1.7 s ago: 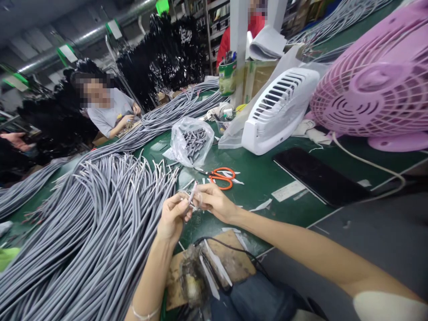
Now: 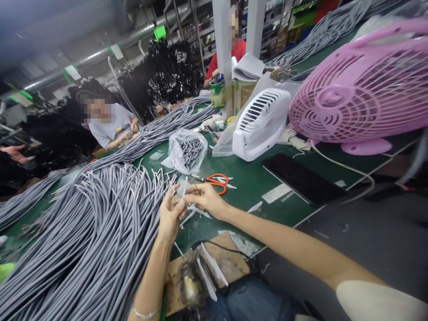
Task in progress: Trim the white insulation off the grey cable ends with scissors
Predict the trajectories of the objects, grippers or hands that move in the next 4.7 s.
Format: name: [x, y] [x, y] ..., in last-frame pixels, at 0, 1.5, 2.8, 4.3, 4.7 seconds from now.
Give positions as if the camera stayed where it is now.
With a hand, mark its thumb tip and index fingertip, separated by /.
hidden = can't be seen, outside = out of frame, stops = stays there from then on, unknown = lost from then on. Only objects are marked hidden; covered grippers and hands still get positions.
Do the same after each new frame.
grey cable: [181, 200] [177, 212] [188, 201] [187, 195] [199, 202]
thin dark metal tool: [194, 192] [189, 196] [205, 182] [207, 194] [206, 188]
left hand: [187, 199]/[180, 190] [178, 200]/[173, 186] [193, 196]/[198, 198] [188, 194]/[189, 189] [199, 199]/[202, 195]
right hand: [181, 196]/[184, 195] [184, 196]/[191, 204] [193, 184]/[197, 192] [194, 191]/[200, 208] unknown

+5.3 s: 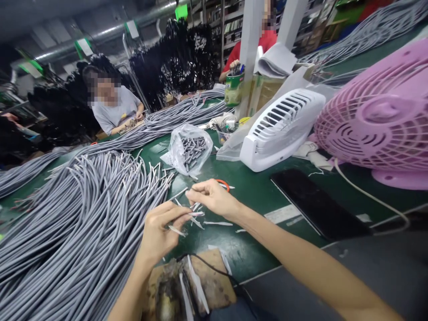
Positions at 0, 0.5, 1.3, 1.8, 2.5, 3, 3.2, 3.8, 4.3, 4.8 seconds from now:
orange-handled scissors: [222, 185] [222, 185] [222, 185] [222, 185] [222, 185] [222, 185] [222, 185] [206, 190] [180, 196] [180, 201]
grey cable: [187, 211] [179, 212] [168, 197] [172, 201] [165, 203] [169, 202] [172, 199] [156, 195] [149, 199] [154, 199]
thin dark metal tool: [199, 191] [196, 200] [197, 192] [195, 199] [191, 210] [199, 192] [189, 208] [188, 220] [186, 230] [186, 230]
left hand: [187, 212]/[193, 213] [180, 211]/[187, 212] [170, 197]/[176, 191] [174, 198]/[176, 195] [167, 196]/[170, 197] [175, 200]/[178, 191] [175, 198]/[178, 192] [164, 195]/[162, 184] [154, 197]/[159, 192] [159, 198]/[163, 200]
right hand: [183, 195]/[196, 207] [181, 206]/[190, 211] [182, 197]/[184, 195] [187, 203]/[186, 212] [170, 219]/[183, 229] [186, 192]/[194, 204] [177, 209]/[189, 220] [213, 191]/[210, 190] [187, 197]/[181, 194] [181, 197]/[181, 193]

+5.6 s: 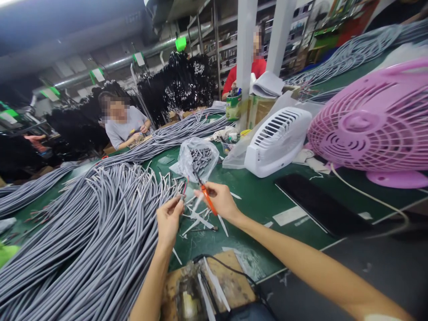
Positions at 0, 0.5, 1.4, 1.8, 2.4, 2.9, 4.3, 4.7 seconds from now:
orange-handled scissors: [206, 194] [204, 197] [204, 198] [207, 195] [201, 207] [203, 211] [209, 198] [228, 196]
left hand: [187, 201]/[185, 197] [186, 198]/[189, 204] [189, 199]/[188, 203] [188, 202]/[184, 200] [182, 205]/[183, 213] [177, 211]/[185, 215] [191, 199]/[183, 191] [192, 201]/[183, 192]
right hand: [193, 195]/[204, 200] [189, 201]/[199, 197] [189, 202]/[200, 200] [194, 195]/[204, 194] [188, 209]/[200, 208] [194, 210]/[202, 212] [214, 198]/[214, 198] [276, 133]/[264, 141]

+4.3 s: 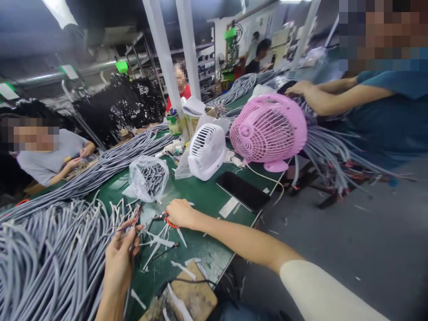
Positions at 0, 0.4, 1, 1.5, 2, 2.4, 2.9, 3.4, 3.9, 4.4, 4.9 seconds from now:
orange-handled scissors: [165, 218] [179, 210] stops
grey cable: [134, 228] [136, 229] [136, 229] [137, 232] [134, 229] [136, 239] [141, 234] [142, 234] [145, 238] [143, 248] [143, 230]
left hand: [139, 228]/[133, 221] [141, 230]/[135, 221] [140, 232]/[136, 222] [142, 232]/[139, 222] [136, 229]/[132, 224] [135, 229]/[133, 228] [142, 229]/[142, 231] [139, 228]/[136, 231] [126, 224]/[125, 231] [129, 229]/[130, 222] [141, 227]/[147, 234]
right hand: [170, 216]/[171, 215] [200, 148]/[196, 155] [245, 134]/[238, 131] [245, 133]/[242, 134] [142, 224]/[148, 224] [138, 232]/[146, 222] [139, 236]/[144, 233] [139, 233]/[141, 231] [146, 227]/[143, 228] [149, 225]/[146, 228] [152, 227]/[155, 231]

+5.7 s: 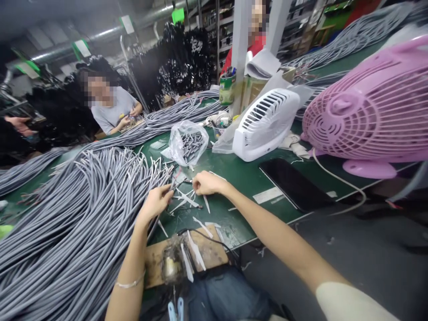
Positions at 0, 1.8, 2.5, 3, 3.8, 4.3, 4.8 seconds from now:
grey cable: hidden hidden [166, 185] [176, 186] [167, 182] [172, 184] [172, 185]
thin dark metal tool: [189, 208] hidden [185, 178] [200, 169] [179, 182] [182, 186] [183, 184]
right hand: [198, 188]/[194, 189] [190, 202]/[187, 200] [184, 181]/[185, 182] [181, 168]/[184, 175] [179, 182]/[174, 185] [178, 183]/[176, 188] [176, 183]/[180, 196]

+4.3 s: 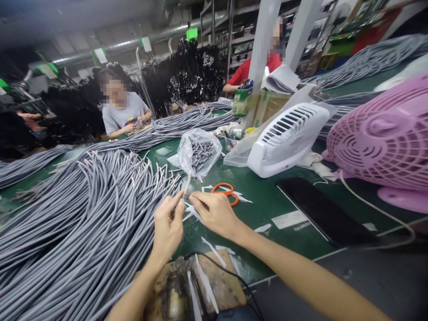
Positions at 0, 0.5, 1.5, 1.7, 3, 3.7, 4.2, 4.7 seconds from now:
grey cable: [183, 197] [184, 198] [182, 200] [184, 201] [178, 200] [179, 202] [181, 201] [171, 196]
left hand: [184, 199]/[186, 190] [187, 200]/[191, 193] [183, 200]/[186, 197] [184, 202]/[187, 196] [181, 200]/[183, 196] [181, 201]/[184, 199] [181, 201]/[186, 198] [173, 195]/[177, 195]
right hand: [191, 197]/[186, 202] [189, 197]/[191, 212] [192, 196]/[200, 212] [190, 198]/[195, 215] [192, 198]/[201, 213] [186, 202]/[192, 216] [187, 200]/[191, 213] unknown

